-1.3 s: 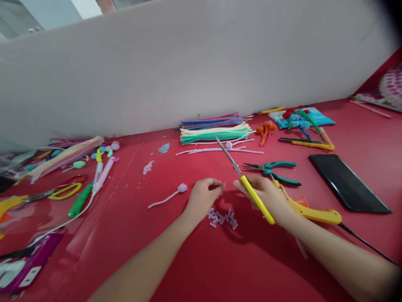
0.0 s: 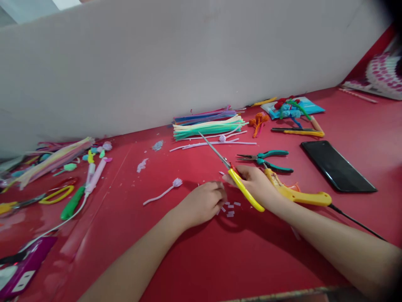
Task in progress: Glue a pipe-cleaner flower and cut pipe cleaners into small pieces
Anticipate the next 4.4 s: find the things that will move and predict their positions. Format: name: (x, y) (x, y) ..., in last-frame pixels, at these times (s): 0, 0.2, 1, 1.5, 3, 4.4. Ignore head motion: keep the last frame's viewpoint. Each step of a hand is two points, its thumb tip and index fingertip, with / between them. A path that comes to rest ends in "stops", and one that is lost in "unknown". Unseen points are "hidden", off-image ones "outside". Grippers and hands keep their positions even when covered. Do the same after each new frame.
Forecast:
large scissors with yellow and red handles: (230, 170) (230, 172) (229, 187) (225, 188) (229, 197) (241, 174)
short lilac pipe-cleaner piece: hidden (222, 193) (221, 194) (220, 194) (184, 171) (217, 188)
left hand: (224, 202)/(228, 205) (220, 194)/(221, 196) (217, 199)/(221, 197) (216, 199)/(219, 198) (187, 177)/(189, 176) (215, 189)/(220, 194)
right hand: (226, 180)/(242, 182) (228, 183)/(238, 186) (224, 197)/(227, 197) (222, 196)/(230, 198) (231, 204)/(238, 197) (226, 187)/(228, 193)

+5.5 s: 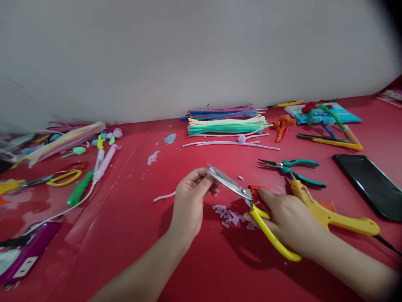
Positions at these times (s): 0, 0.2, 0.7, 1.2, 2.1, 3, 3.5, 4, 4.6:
large scissors with yellow and red handles: (251, 202) (251, 204) (251, 204) (258, 197) (266, 187) (252, 206) (251, 207) (252, 207) (274, 189)
short lilac pipe-cleaner piece: (211, 171) (210, 171) (209, 169) (228, 181) (255, 207) (212, 171) (212, 172) (212, 170) (257, 210)
left hand: (214, 177)/(215, 180) (213, 177)/(215, 179) (213, 177)/(216, 178) (227, 186)/(229, 185) (249, 208)/(249, 206) (214, 177)/(216, 178) (214, 178)/(215, 178) (213, 178)/(215, 177) (255, 210)/(258, 215)
right hand: (252, 213)/(262, 209) (254, 212)/(263, 208) (254, 212)/(264, 210) (252, 208)/(257, 209) (261, 207)/(260, 210) (254, 215)/(260, 209) (254, 217)/(260, 213) (252, 216)/(258, 213) (257, 207)/(258, 210)

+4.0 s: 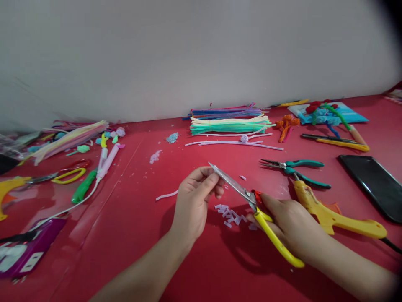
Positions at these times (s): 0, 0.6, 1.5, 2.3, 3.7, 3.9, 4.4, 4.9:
large scissors with yellow and red handles: (254, 207) (278, 189) (252, 206) (252, 207) (269, 188) (279, 178) (278, 177) (273, 180)
short lilac pipe-cleaner piece: (215, 169) (257, 210) (215, 168) (212, 166) (253, 200) (242, 182) (250, 180) (250, 180)
left hand: (216, 177)/(218, 176) (259, 210)/(262, 216) (218, 178)/(220, 176) (217, 177)/(218, 177) (254, 202)/(255, 205) (245, 186)/(243, 190) (244, 196)/(247, 191) (255, 211)/(259, 214)
right hand: (255, 216)/(261, 213) (261, 207)/(261, 211) (254, 216)/(262, 212) (253, 217)/(263, 216) (269, 201)/(272, 203) (273, 192)/(280, 197) (270, 188)/(278, 194) (268, 193)/(271, 196)

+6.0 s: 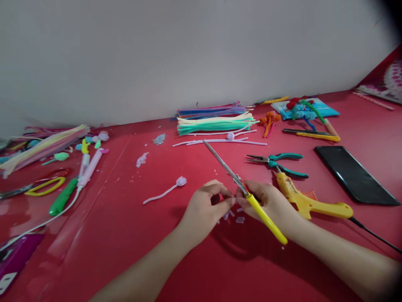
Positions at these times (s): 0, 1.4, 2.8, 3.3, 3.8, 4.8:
large scissors with yellow and red handles: (247, 194) (240, 197) (237, 201) (246, 194) (259, 180) (238, 196)
short lilac pipe-cleaner piece: (235, 198) (201, 169) (196, 169) (219, 180) (240, 204) (200, 172)
left hand: (234, 201)/(234, 202) (202, 176)/(203, 174) (198, 177)/(201, 175) (218, 184)/(220, 188) (240, 204)/(239, 211) (205, 178)/(205, 177)
right hand: (243, 203)/(243, 204) (241, 205)/(250, 201) (238, 210)/(248, 204) (238, 203)/(246, 206) (242, 198)/(242, 202) (239, 206)/(247, 199)

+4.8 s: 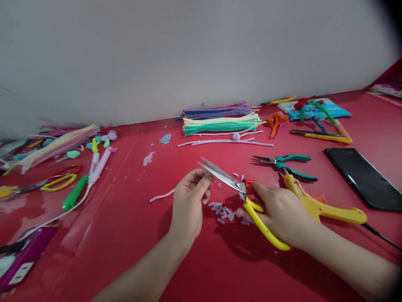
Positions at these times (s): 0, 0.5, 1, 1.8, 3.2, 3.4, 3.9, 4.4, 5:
large scissors with yellow and red handles: (244, 197) (243, 201) (243, 201) (262, 179) (242, 201) (242, 201) (240, 203) (249, 195) (270, 182)
short lilac pipe-cleaner piece: (207, 171) (201, 168) (200, 168) (242, 195) (200, 165) (200, 166) (198, 168) (201, 169) (248, 201)
left hand: (212, 177)/(212, 176) (206, 176)/(207, 177) (205, 175)/(207, 176) (241, 196)/(244, 204) (204, 176)/(204, 174) (204, 175)/(205, 176) (203, 176)/(204, 177) (205, 175)/(207, 175) (243, 201)/(246, 210)
right hand: (245, 207)/(253, 200) (246, 208)/(255, 204) (245, 209)/(256, 207) (249, 195)/(247, 197) (245, 209)/(255, 207) (245, 210)/(255, 208) (243, 211)/(253, 210) (245, 206)/(256, 209) (250, 197)/(255, 203)

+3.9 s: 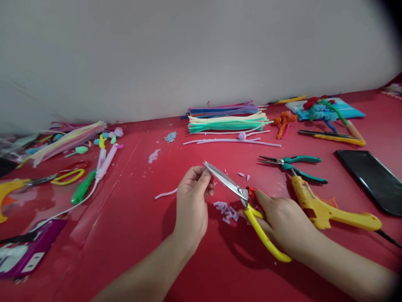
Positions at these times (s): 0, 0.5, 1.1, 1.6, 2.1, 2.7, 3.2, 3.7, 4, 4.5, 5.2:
large scissors with yellow and red handles: (246, 203) (256, 195) (279, 183) (276, 183) (292, 170) (299, 161) (292, 166) (253, 186) (249, 180) (246, 188) (252, 199)
short lilac pipe-cleaner piece: (207, 166) (210, 167) (251, 202) (251, 199) (247, 195) (245, 180) (248, 181) stops
short lilac pipe-cleaner piece: hidden hidden hidden hidden hidden hidden hidden (244, 194) (241, 191) (236, 186) (212, 168)
left hand: (210, 174)/(211, 175) (212, 174)/(214, 174) (251, 201)/(254, 211) (248, 199)/(249, 210) (249, 197)/(248, 205) (249, 179)/(246, 185) (252, 213)/(256, 212) unknown
right hand: (249, 211)/(260, 211) (252, 206)/(262, 210) (258, 197)/(263, 204) (262, 199)/(268, 206) (271, 181)/(286, 201) (281, 170)/(291, 186) (277, 178)/(287, 187) (254, 195)/(263, 199) (249, 191)/(257, 194) (245, 197)/(257, 197) (255, 206)/(263, 200)

